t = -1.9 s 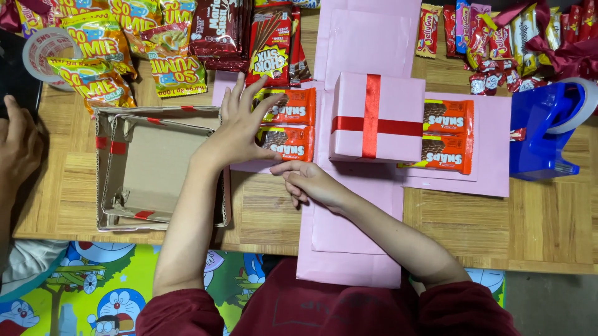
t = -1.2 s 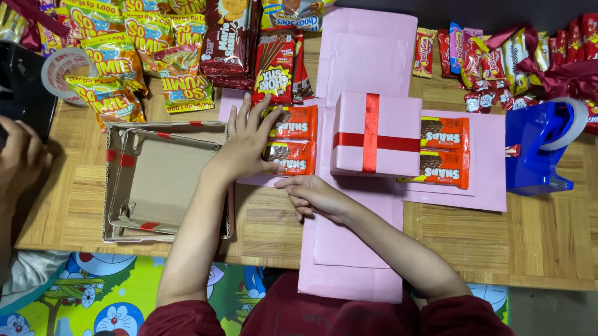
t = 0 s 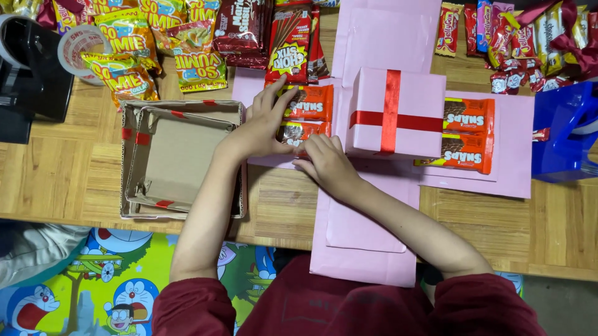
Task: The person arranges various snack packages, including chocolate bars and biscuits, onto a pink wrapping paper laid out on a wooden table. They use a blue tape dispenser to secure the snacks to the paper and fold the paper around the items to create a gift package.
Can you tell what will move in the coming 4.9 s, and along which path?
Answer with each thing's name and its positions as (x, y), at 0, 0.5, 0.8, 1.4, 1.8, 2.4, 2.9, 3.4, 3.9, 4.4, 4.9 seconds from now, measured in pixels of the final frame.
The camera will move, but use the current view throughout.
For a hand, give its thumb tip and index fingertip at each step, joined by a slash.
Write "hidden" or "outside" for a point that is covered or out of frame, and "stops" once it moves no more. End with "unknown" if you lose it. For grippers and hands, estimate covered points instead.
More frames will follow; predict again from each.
strip of clear tape: hidden hidden hidden hidden hidden hidden hidden hidden hidden (573, 168) (562, 188)
left hand: (296, 151)/(297, 87) (292, 153)/(295, 87) (289, 151)/(295, 87) (292, 151)/(294, 87) (293, 152)/(294, 89) (298, 123)/(297, 119) (336, 202)/(332, 198) (423, 231)/(412, 224) (507, 224)/(523, 214) (531, 182)/(567, 164) (531, 181)/(570, 161)
right hand: (294, 162)/(298, 151) (287, 160)/(299, 146) (288, 155)/(298, 156) (291, 154)/(299, 154) (296, 153)/(303, 158) (305, 188)/(315, 188) (367, 194)/(377, 198) (461, 167)/(476, 187) (572, 158)/(572, 162) (578, 163)/(577, 164) (564, 193)/(566, 192)

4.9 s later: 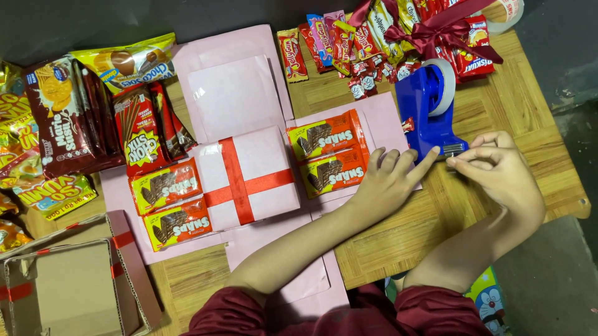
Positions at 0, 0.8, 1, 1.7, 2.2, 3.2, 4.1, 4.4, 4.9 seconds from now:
strip of clear tape: (451, 159) (428, 170) (384, 184) (175, 260) (179, 218) (178, 160) (180, 162) stops
left hand: (415, 168)/(433, 143) (399, 200)/(405, 182) (358, 241)/(361, 232) (180, 178)/(186, 172) (191, 153)/(193, 145) (180, 152)/(176, 159) (179, 146)/(173, 149) (183, 150)/(174, 153) (185, 149)/(175, 152)
right hand: (454, 164)/(456, 161) (440, 175)/(430, 168) (401, 192)/(386, 186) (202, 277)/(180, 260) (191, 236)/(175, 223) (202, 178)/(176, 169) (191, 199)/(182, 182) stops

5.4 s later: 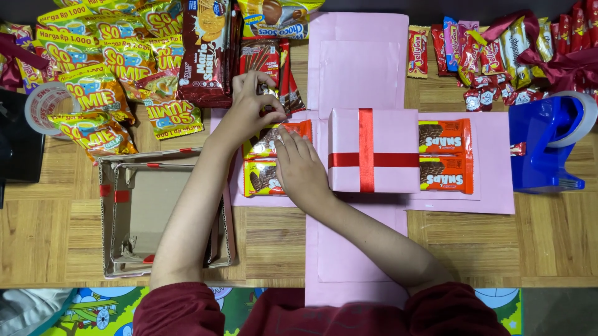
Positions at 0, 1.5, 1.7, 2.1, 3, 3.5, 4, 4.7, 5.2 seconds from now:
left hand: (286, 118)/(280, 111) (279, 101)/(277, 102) (284, 107)/(282, 102) (285, 113)/(288, 108) (274, 111)/(280, 103) (272, 149)/(272, 145) (309, 219)/(313, 214) (370, 240)/(368, 228) (416, 212)/(433, 192)
right hand: (279, 156)/(276, 138) (278, 158)/(279, 146) (279, 157)/(278, 143) (279, 157)/(278, 143) (284, 154)/(280, 138) (275, 193)/(281, 188) (332, 225)/(347, 227) (399, 202)/(413, 213) (458, 116)/(445, 112)

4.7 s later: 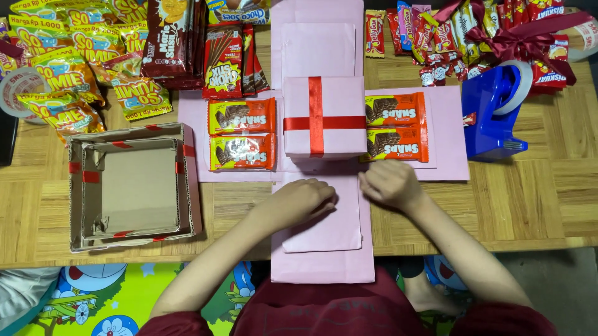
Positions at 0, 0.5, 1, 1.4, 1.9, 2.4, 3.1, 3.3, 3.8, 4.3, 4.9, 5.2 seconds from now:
left hand: (332, 208)/(332, 198) (377, 182)/(392, 162) (371, 181)/(391, 162) (364, 180)/(389, 163) (365, 181)/(390, 163) (366, 180)/(388, 165) (368, 180)/(394, 164) (367, 181)/(392, 166) (368, 180)/(389, 167) stops
right hand: (362, 174)/(376, 184) (411, 90)/(400, 87) (412, 92)/(388, 97) (412, 95)/(388, 98) (414, 95)/(389, 101) (413, 96)/(390, 101) (414, 97)/(391, 102) (413, 97)/(391, 102) (414, 97)/(392, 102) (417, 96)/(392, 101) stops

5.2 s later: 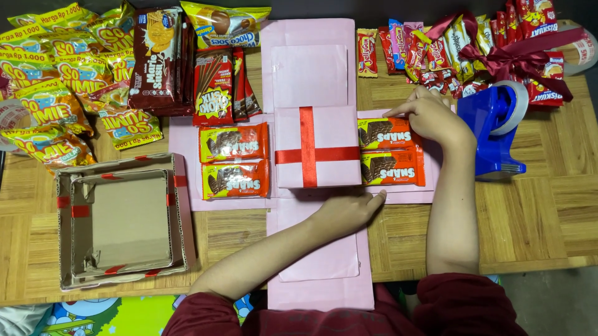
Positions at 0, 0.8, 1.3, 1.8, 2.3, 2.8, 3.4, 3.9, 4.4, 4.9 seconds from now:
left hand: (365, 203)/(384, 192) (365, 204)/(384, 193) (365, 205)/(385, 193) (365, 206)/(385, 193) (366, 205)/(386, 193) (364, 203)/(381, 194) (369, 207)/(386, 188) (364, 206)/(388, 192) (362, 205)/(382, 194) (348, 220)/(356, 211)
right hand: (416, 115)/(391, 118) (412, 115)/(386, 121) (401, 115)/(386, 120) (404, 116)/(388, 122) (403, 113)/(384, 119) (402, 112)/(396, 107) (399, 114)/(397, 104) (384, 152)/(385, 104) (396, 147)/(395, 105) (383, 189)/(384, 186)

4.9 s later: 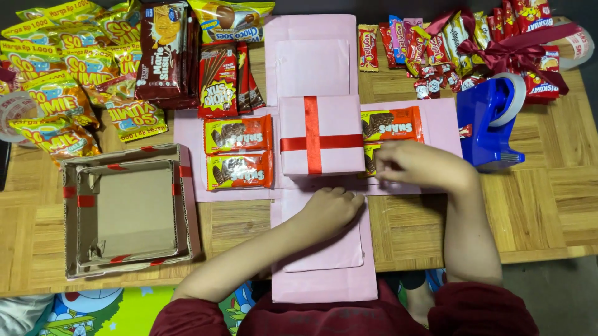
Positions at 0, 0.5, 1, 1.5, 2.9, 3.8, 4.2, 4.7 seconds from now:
red Choki Stix packet: (218, 82) (218, 82) (218, 82) (222, 78) (291, 218) (300, 226) stops
left hand: (349, 208)/(356, 199) (288, 222)/(295, 206) (255, 196)/(257, 190) (243, 112)/(236, 92) (323, 257)/(322, 251) (263, 206)/(261, 201) (229, 113)/(229, 95) (234, 96)/(243, 88)
right hand: (383, 175)/(384, 174) (316, 228)/(317, 223) (266, 219)/(265, 212) (249, 165)/(235, 146) (311, 223)/(296, 207) (274, 208)/(269, 197) (245, 172)/(229, 154) (245, 181)/(232, 167)

